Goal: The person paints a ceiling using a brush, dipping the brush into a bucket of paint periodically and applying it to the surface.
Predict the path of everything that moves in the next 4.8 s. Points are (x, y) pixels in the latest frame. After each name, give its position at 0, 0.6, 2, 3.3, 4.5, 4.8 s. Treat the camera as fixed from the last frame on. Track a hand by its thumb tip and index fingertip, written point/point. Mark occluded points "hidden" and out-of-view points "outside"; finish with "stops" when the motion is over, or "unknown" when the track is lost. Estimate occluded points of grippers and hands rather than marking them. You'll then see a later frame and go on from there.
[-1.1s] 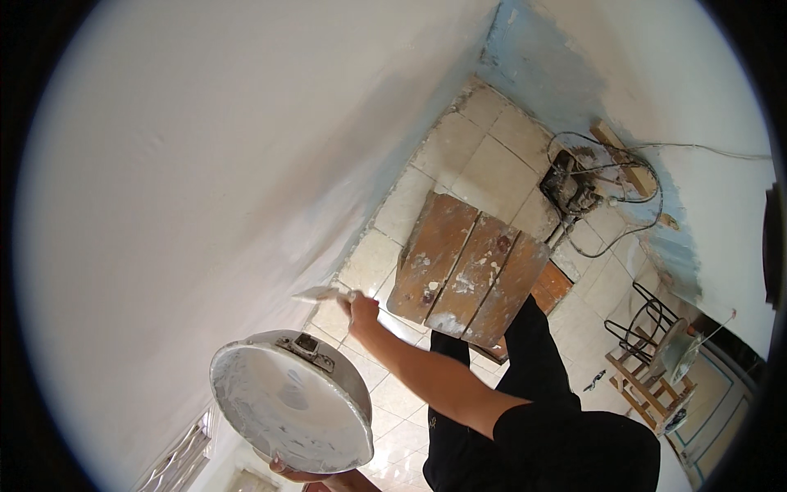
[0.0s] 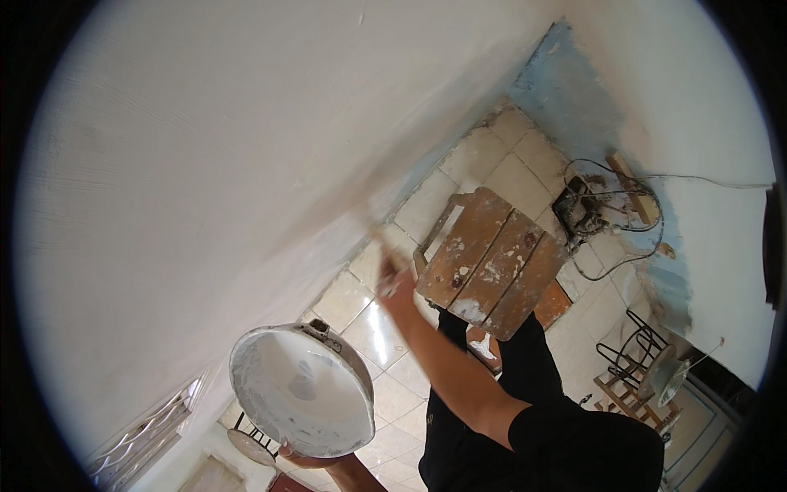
white paint bucket: (303, 390) (310, 390) (512, 323) (353, 380) (311, 420) (343, 390)
paintbrush with red-tipped handle: (379, 239) (413, 193) (537, 223) (386, 333) stops
paint-splattered wooden stool: (491, 262) (491, 262) (491, 262) (483, 266) (379, 360) (400, 355)
left hand: (283, 448)/(282, 411) (286, 446)/(292, 405) (409, 413)/(437, 345) (322, 455)/(320, 410) (303, 473)/(288, 453) (317, 449)/(313, 417)
right hand: (393, 254)/(393, 251) (433, 210)/(435, 213) unknown

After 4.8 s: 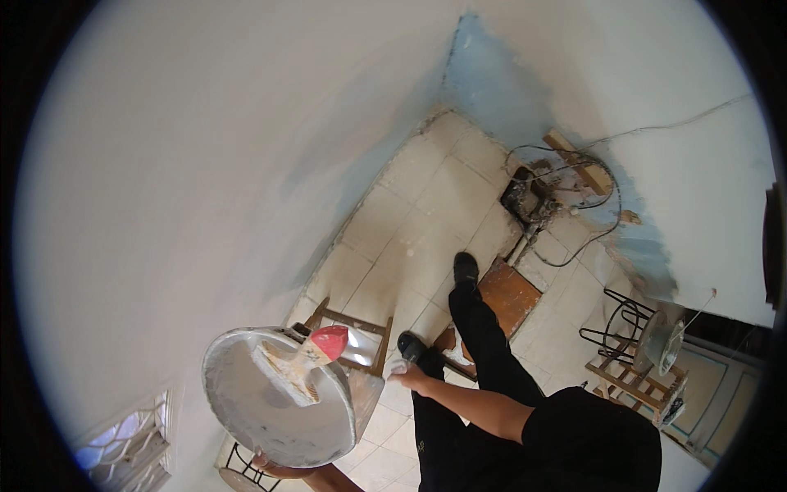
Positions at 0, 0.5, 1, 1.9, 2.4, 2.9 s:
white paint bucket: (279, 396) (436, 230) (472, 143) (469, 88) (485, 115) (483, 79)
paintbrush with red-tipped handle: (301, 362) (301, 362) (482, 193) (483, 201) (491, 228) (512, 160)
paint-splattered wooden stool: (357, 367) (306, 358) stops
left hand: (258, 451)/(256, 423) (392, 274)/(404, 233) (438, 157)/(430, 147) (447, 108)/(432, 77) (435, 114)/(445, 112) (454, 82)/(441, 80)
right hand: (387, 377)/(389, 367) (555, 193)/(553, 150) (568, 107)/(566, 102) (538, 81)/(521, 61) (564, 107)/(544, 93) (555, 67)/(547, 47)

